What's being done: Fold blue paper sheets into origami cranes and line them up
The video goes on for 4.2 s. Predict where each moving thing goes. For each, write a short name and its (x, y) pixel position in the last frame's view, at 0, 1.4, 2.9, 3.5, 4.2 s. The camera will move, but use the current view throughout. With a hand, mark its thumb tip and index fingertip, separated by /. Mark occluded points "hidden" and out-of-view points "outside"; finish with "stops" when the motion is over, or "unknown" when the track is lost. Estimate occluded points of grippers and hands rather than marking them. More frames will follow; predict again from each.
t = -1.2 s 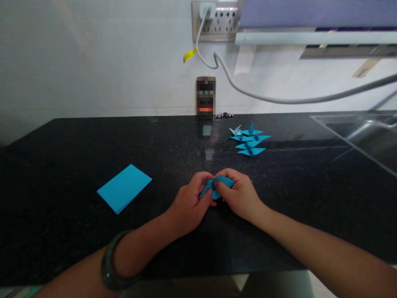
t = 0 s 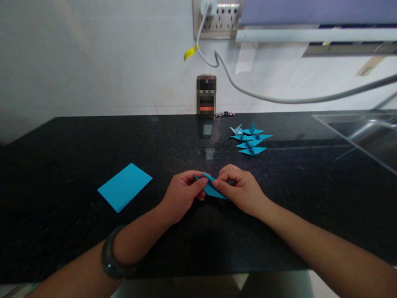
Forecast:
left hand: (211, 180)/(211, 178) (211, 179)/(210, 185) (218, 191)/(217, 183) stops
right hand: (213, 181)/(219, 188) (214, 177)/(216, 191) (219, 178)/(215, 178) (225, 170)/(217, 177) (213, 179)/(221, 183)

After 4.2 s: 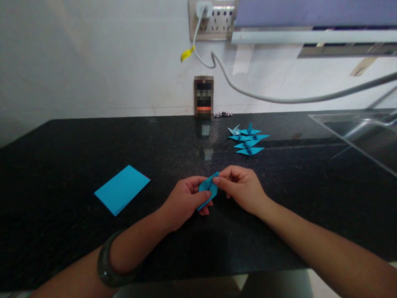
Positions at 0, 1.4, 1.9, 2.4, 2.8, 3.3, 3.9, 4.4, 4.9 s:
partly folded blue origami paper: (209, 189) (208, 183) (208, 190) (209, 195) (208, 194) (207, 197) (208, 199) (209, 201) (210, 206)
left hand: (216, 192)/(215, 186) (208, 192)/(214, 186) (215, 190)/(213, 190) (215, 190)/(215, 195) (209, 178)/(215, 192) (211, 179)/(213, 196) (214, 182)/(215, 200) (216, 188)/(218, 200) (217, 189)/(220, 206)
right hand: (211, 180)/(219, 184) (221, 178)/(214, 181) (211, 181)/(213, 183) (212, 182)/(220, 185) (214, 179)/(211, 181) (213, 182)/(212, 181) (212, 182)/(213, 184) (213, 183)/(213, 184) (214, 187)/(217, 187)

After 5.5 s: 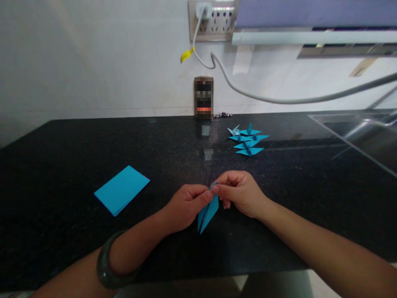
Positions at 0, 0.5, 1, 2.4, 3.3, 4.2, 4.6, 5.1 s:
partly folded blue origami paper: (208, 209) (208, 208) (209, 182) (207, 186) (211, 183) (211, 185) (210, 182) (207, 185)
left hand: (216, 193)/(218, 207) (215, 193)/(216, 203) (209, 188)/(202, 171) (210, 190)/(214, 185) (204, 187)/(215, 181) (209, 190)/(215, 188) (203, 181)/(206, 189) (214, 190)/(209, 193)
right hand: (211, 191)/(214, 191) (211, 185)/(220, 192) (210, 186)/(212, 167) (216, 187)/(212, 188) (217, 185)/(213, 187) (216, 184)/(214, 185) (209, 190)/(215, 176) (210, 185)/(218, 185)

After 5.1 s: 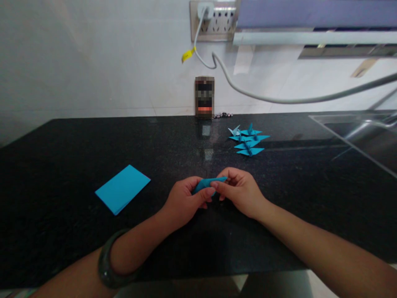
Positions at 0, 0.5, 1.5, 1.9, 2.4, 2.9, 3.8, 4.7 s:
left hand: (214, 189)/(210, 193) (210, 181)/(210, 197) (212, 189)/(211, 192) (210, 187)/(209, 195) (212, 186)/(208, 186) (211, 189)/(209, 190) (212, 188)/(211, 187) (211, 186)/(211, 187)

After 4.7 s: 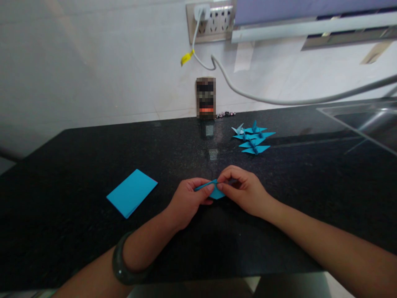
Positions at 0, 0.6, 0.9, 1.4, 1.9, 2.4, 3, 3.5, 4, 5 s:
left hand: (217, 187)/(217, 188) (209, 195)/(210, 195) (212, 199)/(216, 201) (210, 200)/(214, 203) (210, 195)/(213, 202) (211, 198)/(214, 199) (208, 193)/(211, 200) (207, 192)/(211, 196) (204, 199)/(215, 198) (206, 208)/(209, 200)
right hand: (219, 185)/(220, 185) (222, 188)/(216, 191) (220, 188)/(217, 190) (222, 196)/(220, 200) (221, 193)/(221, 198) (222, 193)/(220, 197) (221, 190)/(220, 195) (222, 189)/(222, 194) (223, 189)/(222, 193) (231, 205)/(223, 198)

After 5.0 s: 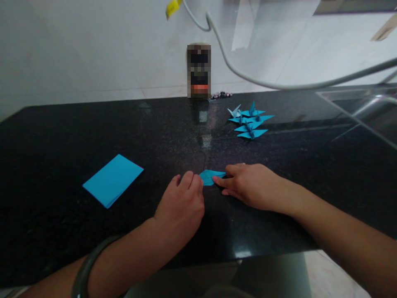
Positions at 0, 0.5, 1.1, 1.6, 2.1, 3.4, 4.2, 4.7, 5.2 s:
partly folded blue origami paper: (208, 177) (208, 173) (205, 177) (207, 173) (204, 188) (202, 177) stops
left hand: (197, 195)/(200, 187) (197, 186)/(201, 183) (196, 182)/(202, 181) (197, 183)/(206, 181) (202, 186)/(205, 178) (197, 182)/(198, 189) stops
right hand: (223, 191)/(216, 184) (217, 173)/(208, 166) (213, 189)/(221, 195) (211, 173)/(207, 173) (219, 189)/(206, 183) (207, 180)/(208, 184) (206, 178)/(207, 182) stops

